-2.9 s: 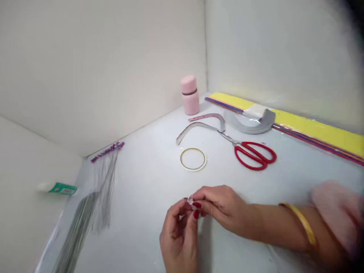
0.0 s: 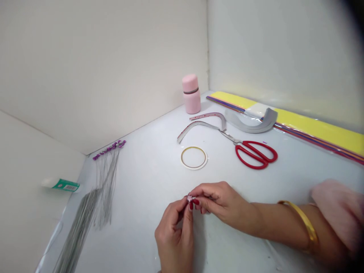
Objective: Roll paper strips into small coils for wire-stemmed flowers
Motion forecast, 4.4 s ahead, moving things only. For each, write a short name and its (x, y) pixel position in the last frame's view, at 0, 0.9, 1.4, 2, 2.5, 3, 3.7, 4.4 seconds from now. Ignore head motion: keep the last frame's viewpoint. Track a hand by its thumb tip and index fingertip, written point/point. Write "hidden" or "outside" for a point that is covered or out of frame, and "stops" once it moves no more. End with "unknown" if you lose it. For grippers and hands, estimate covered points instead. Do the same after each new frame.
left hand: (190, 206)/(191, 201) (189, 205)/(192, 204) (189, 207)/(191, 199) (189, 206)/(191, 206) (188, 207)/(189, 200) (188, 206)/(190, 199) (188, 203)/(189, 201) (188, 199)/(195, 202)
right hand: (196, 198)/(190, 202) (197, 196)/(185, 194) (197, 199)/(190, 202) (196, 200)/(189, 202) (196, 198)/(183, 194) (196, 198)/(188, 200) stops

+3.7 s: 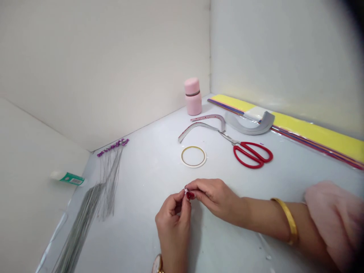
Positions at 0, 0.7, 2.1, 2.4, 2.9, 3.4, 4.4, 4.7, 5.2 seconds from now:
left hand: (187, 196)/(188, 195) (186, 193)/(193, 196) (187, 198)/(188, 199) (181, 196)/(180, 184) (187, 198)/(191, 193) (187, 200)/(193, 194) (190, 201)/(193, 198) (187, 201)/(190, 193) (187, 202)/(189, 195)
right hand: (194, 191)/(187, 193) (190, 189)/(186, 194) (194, 194)/(187, 196) (189, 189)/(192, 195) (189, 189)/(193, 199) (194, 192)/(188, 198) (193, 197)/(190, 204) (190, 192)/(193, 199) (193, 194)/(186, 194)

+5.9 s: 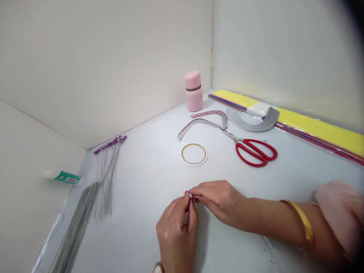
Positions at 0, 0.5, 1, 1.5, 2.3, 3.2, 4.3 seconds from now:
right hand: (200, 198)/(191, 202) (196, 195)/(189, 198) (197, 193)/(187, 193) (195, 193)/(189, 195) (197, 196)/(190, 199) (196, 192)/(188, 194) (197, 191)/(185, 187)

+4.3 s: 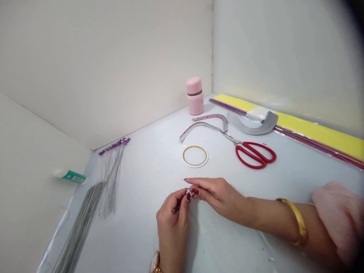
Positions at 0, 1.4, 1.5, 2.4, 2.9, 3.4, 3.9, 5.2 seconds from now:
right hand: (197, 190)/(185, 186) (190, 195)/(189, 201) (191, 195)/(189, 201) (198, 197)/(189, 202) (196, 195)/(184, 194) (196, 194)/(188, 195) (198, 197)/(190, 200) (196, 191)/(190, 193)

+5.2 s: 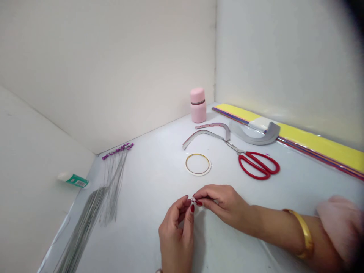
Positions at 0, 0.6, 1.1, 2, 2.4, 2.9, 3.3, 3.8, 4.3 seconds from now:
left hand: (189, 209)/(189, 201) (190, 210)/(197, 207) (191, 205)/(197, 206) (192, 211)/(196, 203) (193, 211)/(196, 201) (196, 213)/(199, 210) (196, 209)/(195, 203) (194, 209)/(194, 204) (192, 214)/(192, 201)
right hand: (200, 200)/(194, 202) (201, 202)/(193, 206) (199, 206)/(192, 207) (195, 203)/(196, 209) (197, 205)/(195, 211) (201, 208)/(194, 213) (200, 206)/(195, 212) (201, 204)/(193, 209) (202, 207)/(195, 213)

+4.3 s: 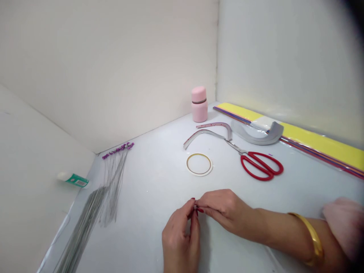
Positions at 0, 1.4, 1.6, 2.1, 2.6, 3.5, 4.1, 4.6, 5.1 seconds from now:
small pale paper coil: (196, 206) (188, 202) (190, 202) (190, 202) (194, 205) stops
thin white tape roll: (200, 164) (199, 175) (201, 178) (200, 184) (201, 188) stops
left hand: (193, 216)/(193, 202) (187, 203)/(188, 197) (189, 203)/(189, 197) (188, 203)/(190, 198) (190, 203)/(193, 203) (192, 206)/(195, 205) (192, 205)/(195, 204) (192, 205)/(196, 205) (196, 209)/(198, 207)
right hand: (204, 208)/(197, 214) (203, 183)/(196, 179) (203, 187)/(196, 186) (201, 196)/(197, 200) (202, 202)/(198, 206) (202, 204)/(199, 209) stops

